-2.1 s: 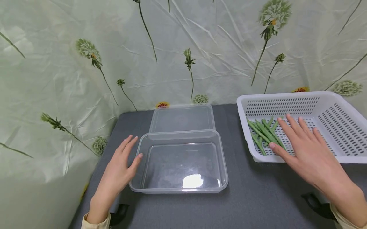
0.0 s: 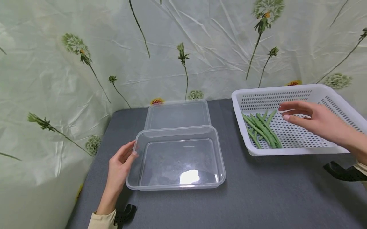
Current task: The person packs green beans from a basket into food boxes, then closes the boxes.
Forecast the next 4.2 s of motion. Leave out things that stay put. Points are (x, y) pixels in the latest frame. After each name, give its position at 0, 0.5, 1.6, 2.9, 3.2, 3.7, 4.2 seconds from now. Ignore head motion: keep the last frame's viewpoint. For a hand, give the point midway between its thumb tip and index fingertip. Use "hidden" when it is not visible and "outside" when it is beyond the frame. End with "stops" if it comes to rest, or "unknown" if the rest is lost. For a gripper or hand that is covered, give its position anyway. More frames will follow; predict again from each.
green bean: (271, 130) (271, 130) (271, 130) (279, 120) (282, 121) (272, 121) (255, 122)
right hand: (281, 112) (273, 105) (265, 122) (271, 114) (275, 114) (268, 112) (256, 117)

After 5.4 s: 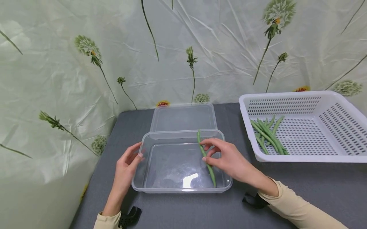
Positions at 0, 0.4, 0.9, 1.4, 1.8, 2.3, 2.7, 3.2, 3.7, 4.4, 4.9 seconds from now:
green bean: (206, 160) (205, 161) (199, 165) stops
right hand: (200, 153) (199, 155) (202, 155) (214, 157) (226, 156) (254, 144) (269, 128) (276, 117) (271, 120) (268, 129) (268, 129)

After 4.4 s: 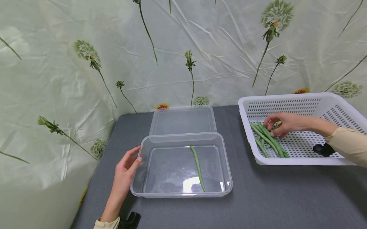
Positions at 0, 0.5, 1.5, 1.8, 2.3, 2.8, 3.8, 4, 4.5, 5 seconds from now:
green bean: (272, 139) (272, 138) (280, 133) (282, 128) (285, 125) (282, 124) (242, 134) (229, 140) (208, 155) (205, 165)
right hand: (268, 132) (267, 132) (271, 124) (275, 120) (280, 116) (276, 113) (240, 125) (227, 134) (203, 147) (200, 152)

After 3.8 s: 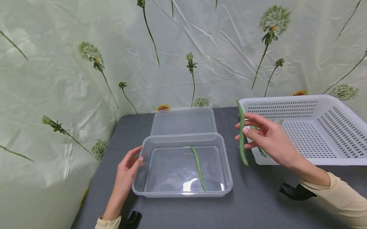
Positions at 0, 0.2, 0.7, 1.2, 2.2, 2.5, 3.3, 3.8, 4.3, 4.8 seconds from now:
green bean: (242, 134) (229, 140) (208, 154) (206, 164) (205, 170) stops
right hand: (239, 125) (227, 133) (204, 147) (201, 152) (223, 149) (239, 143) (266, 127) (268, 131) (265, 134) (265, 136)

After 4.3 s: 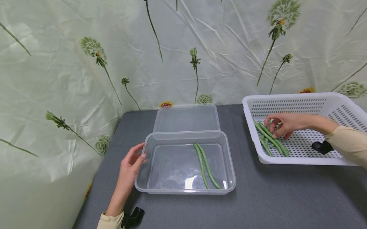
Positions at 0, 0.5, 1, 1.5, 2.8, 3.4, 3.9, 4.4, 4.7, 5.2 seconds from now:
green bean: (275, 139) (277, 139) (282, 138) (286, 130) (259, 128) (224, 142) (204, 155) (203, 163) stops
right hand: (269, 133) (270, 134) (272, 132) (277, 124) (256, 121) (222, 136) (199, 149) (198, 153) (199, 152) (203, 151)

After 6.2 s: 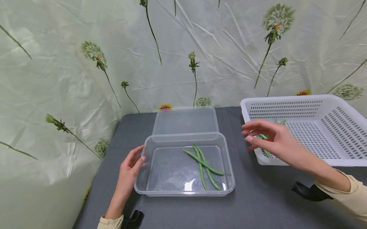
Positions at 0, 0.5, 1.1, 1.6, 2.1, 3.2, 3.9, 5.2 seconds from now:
green bean: (272, 139) (272, 139) (272, 139) (272, 139) (273, 140) (277, 123) (273, 122) (208, 153)
right hand: (245, 135) (265, 125) (268, 124) (264, 132) (265, 132) (271, 115) (270, 115) (204, 147)

